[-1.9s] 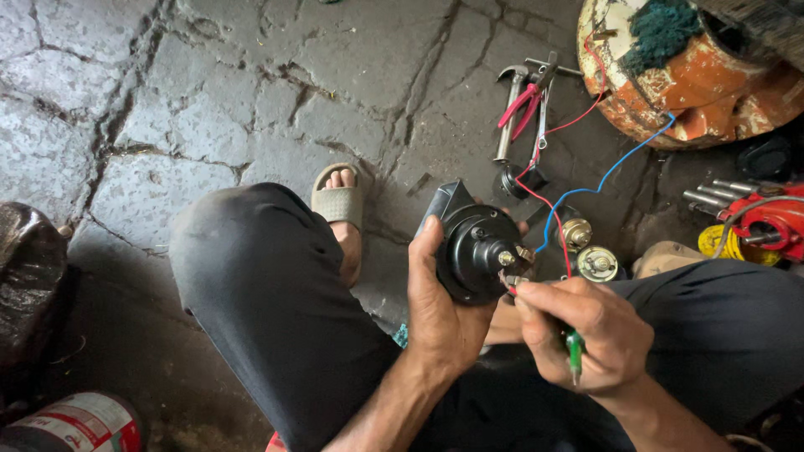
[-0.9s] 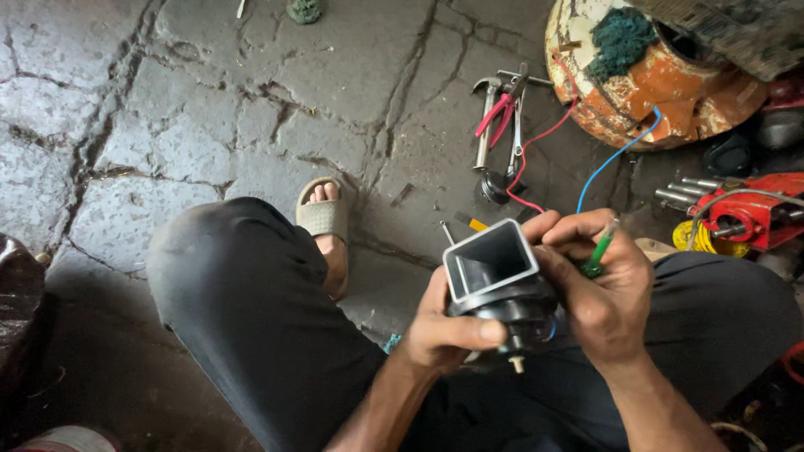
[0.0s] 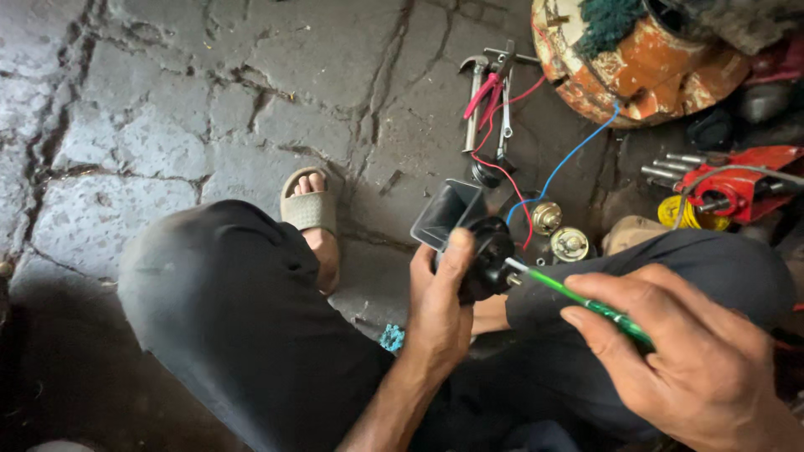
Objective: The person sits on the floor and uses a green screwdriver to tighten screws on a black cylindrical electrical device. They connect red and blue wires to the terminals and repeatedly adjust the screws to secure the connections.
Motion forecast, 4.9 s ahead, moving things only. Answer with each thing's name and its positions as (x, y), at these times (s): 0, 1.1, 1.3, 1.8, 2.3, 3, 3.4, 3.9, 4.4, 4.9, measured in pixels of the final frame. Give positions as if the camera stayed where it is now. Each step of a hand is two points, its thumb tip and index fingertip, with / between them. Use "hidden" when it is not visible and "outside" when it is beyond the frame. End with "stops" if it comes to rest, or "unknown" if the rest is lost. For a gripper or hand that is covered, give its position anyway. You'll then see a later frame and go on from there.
green screwdriver: (590, 305) (552, 286) (550, 282) (553, 288) (549, 286) (547, 282) (540, 281) stops
blue wire: (560, 163) (556, 180) (543, 175) (546, 173) (560, 185) (557, 176) (555, 176) (559, 181) (557, 180) (561, 186)
left hand: (465, 235)/(479, 214) (487, 248)/(486, 235) (488, 247)/(483, 236) (496, 252)/(490, 243) (494, 250)/(490, 239) (493, 248)/(486, 236) (489, 248)/(485, 235) stops
right hand: (572, 312)/(584, 277) (561, 298)/(562, 283) (553, 283)/(552, 286) (558, 297)/(552, 277) (560, 295)/(546, 273) (548, 283)/(536, 267) (553, 293)/(544, 274) (559, 303)/(555, 268) (559, 307)/(558, 271) (551, 312)/(555, 279)

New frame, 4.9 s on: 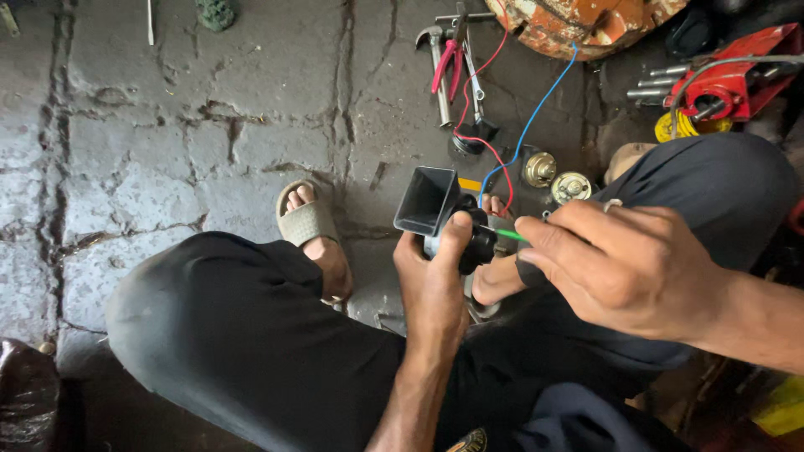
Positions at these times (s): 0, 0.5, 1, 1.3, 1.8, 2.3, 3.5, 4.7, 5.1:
green screwdriver: (520, 236) (522, 235) (521, 235) (532, 233) (534, 223) (508, 183) (544, 308) (557, 311) (570, 308)
red wire: (477, 139) (477, 139) (477, 139) (477, 139) (477, 139) (487, 109) (533, 148) (518, 157) (527, 157)
blue wire: (523, 129) (516, 129) (514, 129) (519, 129) (532, 131) (553, 97) (537, 128) (542, 130) (544, 129)
left hand: (461, 215)/(459, 204) (462, 216)/(459, 208) (463, 216)/(459, 210) (460, 213)/(456, 203) (440, 212)/(451, 185) (423, 231)/(455, 174) (402, 210)/(441, 170) (406, 210)/(443, 171) (417, 222)/(437, 166)
right hand: (538, 259)/(534, 225) (526, 245)/(518, 227) (539, 246)/(525, 220) (544, 256)/(527, 220) (549, 228)/(551, 208) (504, 186)/(476, 165) (515, 258)/(505, 242) (514, 269)/(513, 254) (519, 263)/(523, 253)

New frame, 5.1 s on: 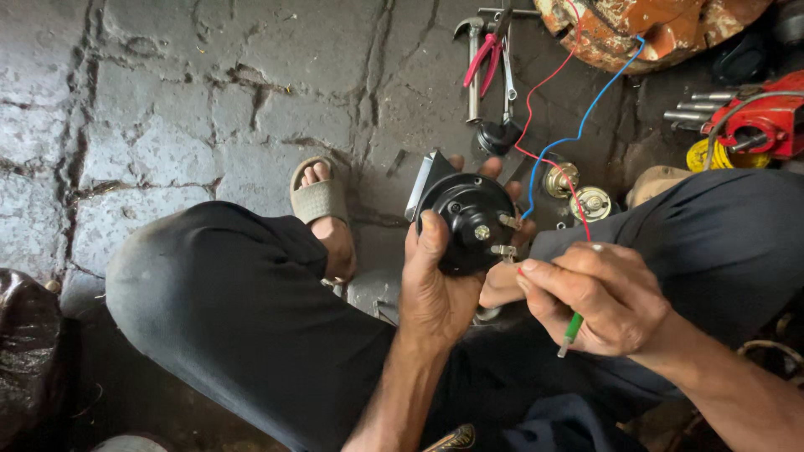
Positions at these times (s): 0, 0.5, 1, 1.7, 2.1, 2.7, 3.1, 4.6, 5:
green screwdriver: (574, 326) (641, 200) (626, 178) (569, 234) (559, 253) (566, 260) (570, 258) (557, 247) (547, 251)
red wire: (553, 164) (536, 176) (539, 156) (644, 151) (628, 146) (657, 129) (595, 179) (553, 176) (704, 125)
blue wire: (578, 137) (590, 139) (575, 138) (568, 139) (567, 138) (571, 142) (582, 145) (592, 155) (560, 134)
left hand: (430, 216)/(458, 160) (505, 242)/(469, 167) (503, 230)/(462, 173) (514, 237)/(457, 177) (522, 248)/(476, 180) (530, 263)/(494, 203) (532, 264)/(499, 213) (522, 254)/(492, 205) (523, 254)/(491, 204)
right hand: (527, 273)/(534, 263) (601, 213)/(566, 198) (630, 219)/(587, 187) (595, 259)/(588, 216) (576, 276)/(582, 249) (594, 288)/(583, 261) (590, 273)/(589, 263) (562, 265)/(551, 246) (584, 268)/(567, 235)

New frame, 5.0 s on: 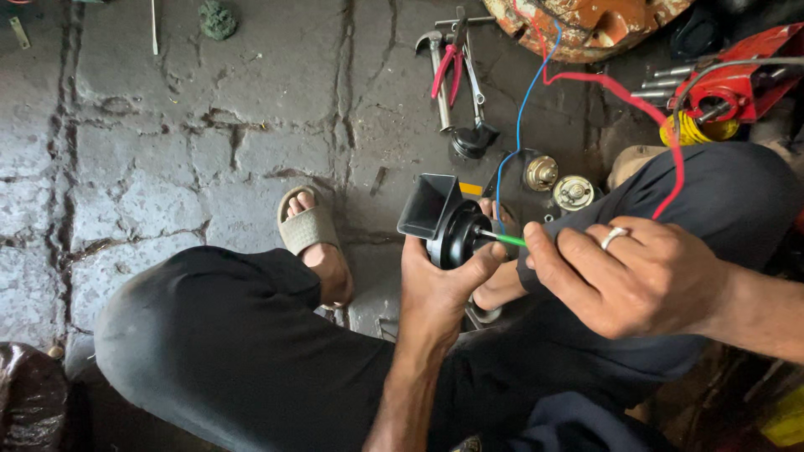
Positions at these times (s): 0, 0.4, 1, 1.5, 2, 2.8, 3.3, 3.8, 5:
red wire: (641, 104) (648, 118) (662, 74) (493, 176) (572, 160) (514, 172) (560, 148) (668, 71) (525, 186)
blue wire: (518, 131) (549, 136) (532, 134) (538, 140) (529, 139) (541, 136) (522, 132) (523, 120) (537, 139)
right hand: (561, 253)/(539, 225) (557, 256)/(535, 228) (563, 256)/(536, 221) (534, 246)/(519, 223) (539, 254)/(517, 222) (537, 241)/(517, 222) (537, 234)/(517, 229) (557, 250)/(526, 219) (536, 252)/(517, 222)

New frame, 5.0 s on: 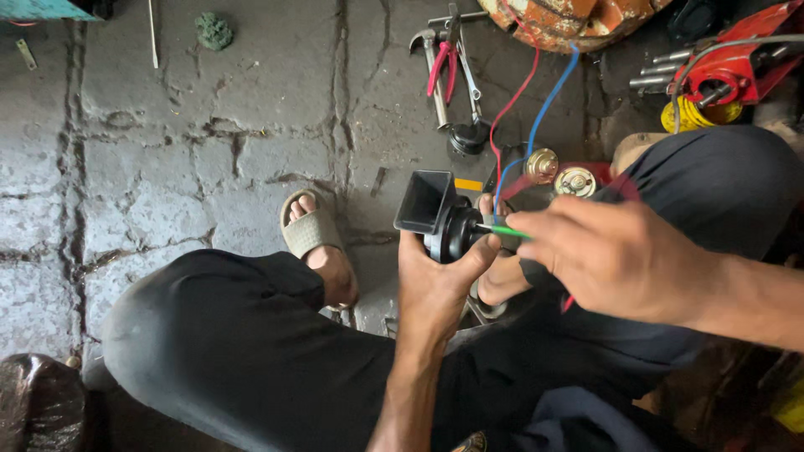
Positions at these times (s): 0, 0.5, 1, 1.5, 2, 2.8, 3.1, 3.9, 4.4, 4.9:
black electric horn: (440, 218) (441, 218) (439, 216) (438, 216) (437, 217) (458, 233) stops
green screwdriver: (520, 234) (520, 230) (513, 228) (519, 230) (521, 229) (588, 142) (571, 179) (566, 188) (564, 187) (580, 185)
red wire: (521, 183) (567, 151) (640, 65) (492, 168) (589, 129) (542, 109) (556, 121) (566, 120) (563, 121) (561, 124)
blue wire: (531, 136) (527, 132) (517, 121) (523, 127) (526, 132) (549, 122) (552, 127) (557, 126) (556, 124) (550, 127)
left hand: (498, 239)/(456, 203) (498, 236)/(452, 201) (497, 235)/(456, 199) (497, 235)/(453, 200) (498, 233)/(448, 198) (455, 220)/(475, 199) stops
right hand: (535, 248)/(515, 219) (532, 244)/(512, 219) (548, 242)/(518, 206) (530, 241)/(513, 227) (529, 241)/(513, 218) (595, 154)/(580, 152) (580, 184)/(572, 171) (576, 196)/(575, 179) (571, 193)/(574, 178) (587, 195)/(582, 176)

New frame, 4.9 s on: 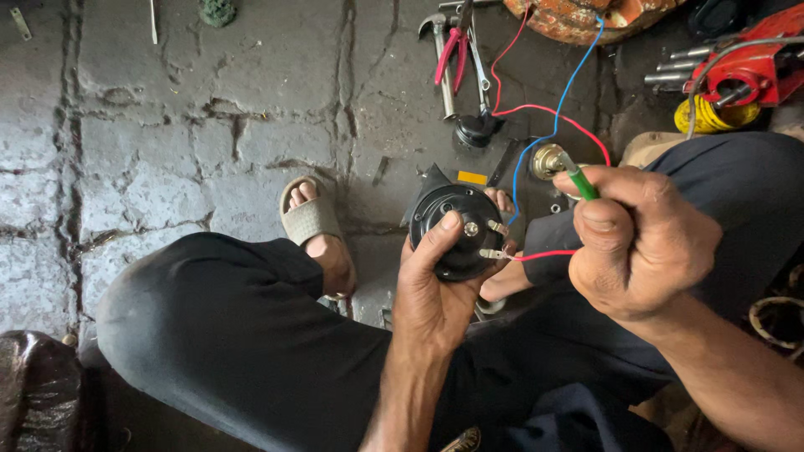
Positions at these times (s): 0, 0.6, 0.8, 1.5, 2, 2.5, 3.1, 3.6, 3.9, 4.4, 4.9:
black electric horn: (457, 229) (457, 229) (456, 231) (433, 222) (436, 225) (440, 227) (443, 231) (436, 224) stops
green screwdriver: (583, 185) (561, 211) (578, 196) (524, 236) (525, 245) (532, 246) (537, 256) (528, 245) (521, 247) (524, 241) (525, 237)
red wire: (567, 119) (562, 129) (554, 130) (611, 123) (603, 127) (612, 125) (656, 100) (499, 193) (682, 74) (496, 179) (601, 145)
blue wire: (555, 122) (561, 121) (558, 127) (540, 129) (535, 130) (536, 128) (543, 130) (533, 131) (536, 125) (530, 134) (540, 143)
left hand: (450, 215)/(471, 194) (451, 217)/(473, 195) (463, 226)/(473, 198) (495, 247)/(456, 200) (496, 248)/(461, 202) (503, 253)/(469, 206) (506, 260)/(471, 215) (500, 250)/(447, 207) (500, 249)/(447, 208) (499, 244)/(453, 201) (503, 244)/(450, 199)
right hand: (589, 195)/(585, 175) (573, 210)/(572, 195) (581, 192)/(577, 180) (540, 263)/(544, 234) (541, 270)/(541, 237) (549, 270)/(548, 235) (558, 274)/(550, 242) (535, 255)/(539, 252) (561, 265)/(542, 228) (538, 250)/(530, 236) (532, 250)/(528, 235)

